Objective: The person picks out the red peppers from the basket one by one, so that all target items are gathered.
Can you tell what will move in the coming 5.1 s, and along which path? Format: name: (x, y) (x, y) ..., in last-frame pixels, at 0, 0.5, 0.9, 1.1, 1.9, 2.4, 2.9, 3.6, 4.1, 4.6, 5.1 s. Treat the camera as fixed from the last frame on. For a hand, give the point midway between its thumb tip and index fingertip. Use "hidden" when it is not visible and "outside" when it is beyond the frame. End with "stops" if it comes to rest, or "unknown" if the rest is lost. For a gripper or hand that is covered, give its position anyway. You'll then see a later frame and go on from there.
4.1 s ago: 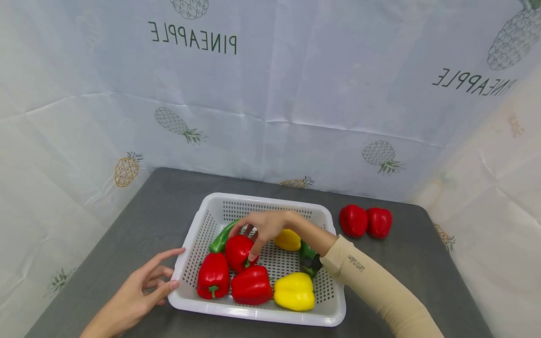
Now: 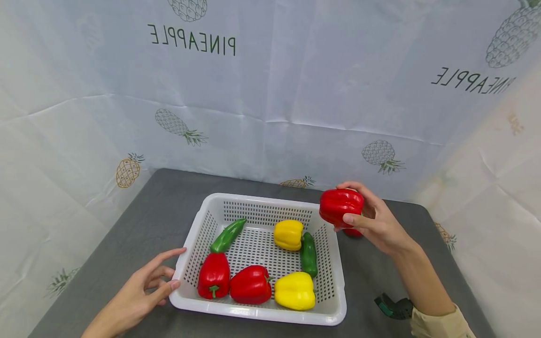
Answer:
red bell pepper: (341, 207) (338, 208) (343, 205) (345, 205) (347, 206) (355, 207) (367, 211) (399, 211) (411, 212) (410, 218) (406, 222)
right hand: (342, 206) (343, 205) (348, 201) (351, 199) (357, 197) (354, 209) (365, 211) (400, 212) (410, 213) (410, 217) (403, 220)

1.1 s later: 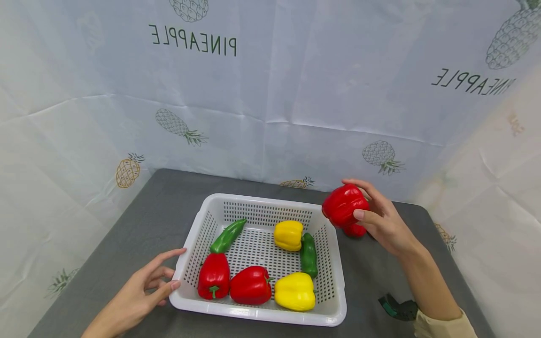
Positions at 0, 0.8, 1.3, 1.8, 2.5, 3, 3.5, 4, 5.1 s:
red bell pepper: (346, 206) (348, 206) (356, 207) (368, 211) (400, 212) (411, 213) (410, 219) (406, 223) (403, 224)
right hand: (351, 200) (357, 197) (355, 209) (365, 211) (400, 213) (410, 214) (410, 218) (403, 221) (403, 221)

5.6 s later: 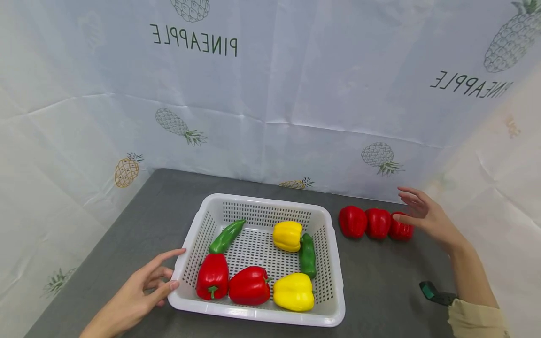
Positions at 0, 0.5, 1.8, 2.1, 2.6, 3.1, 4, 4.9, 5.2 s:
red bell pepper: (249, 285) (249, 285) (249, 285) (249, 285) (249, 285) (249, 285) (254, 288) (257, 261) (268, 252)
right hand: (400, 203) (379, 200) (276, 230) (256, 242) (240, 266) (241, 281) (246, 291) (252, 261) (264, 251)

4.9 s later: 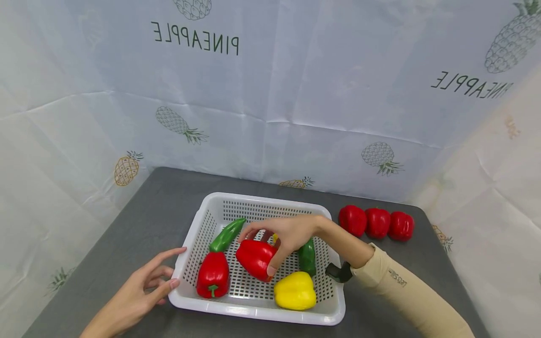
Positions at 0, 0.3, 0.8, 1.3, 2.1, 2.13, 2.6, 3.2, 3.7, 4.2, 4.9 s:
red bell pepper: (258, 260) (269, 251) (294, 241) (314, 237) (332, 231) (333, 232) (341, 224) (341, 218) (346, 219) (348, 222) (350, 222)
right hand: (253, 260) (265, 250) (290, 241) (313, 238) (336, 235) (337, 236) (346, 228) (355, 218) (359, 216) (362, 213) (360, 209)

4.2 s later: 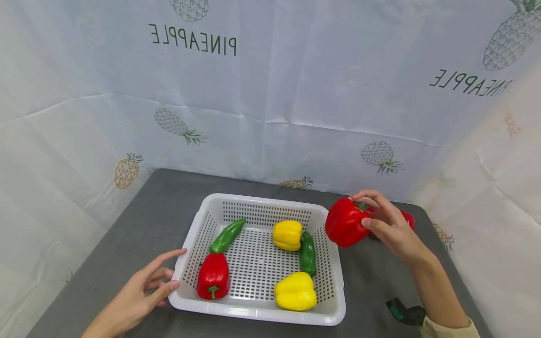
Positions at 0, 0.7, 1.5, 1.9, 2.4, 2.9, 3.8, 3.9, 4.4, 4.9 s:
red bell pepper: (347, 222) (349, 222) (360, 224) (366, 232) (364, 245) (359, 253) stops
right hand: (361, 213) (359, 208) (360, 227) (367, 234) (365, 249) (359, 256) (358, 252) (359, 252) (363, 251) (366, 232)

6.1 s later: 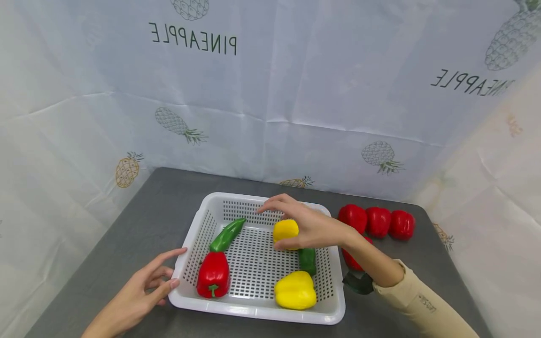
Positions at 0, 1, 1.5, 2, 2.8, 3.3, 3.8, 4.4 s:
red bell pepper: (213, 275) (213, 275) (216, 276) (217, 276) (226, 263) (251, 239) (275, 232) (310, 230)
right hand: (264, 233) (205, 275) (211, 273) (214, 280) (221, 269) (246, 243) (276, 233) (314, 227)

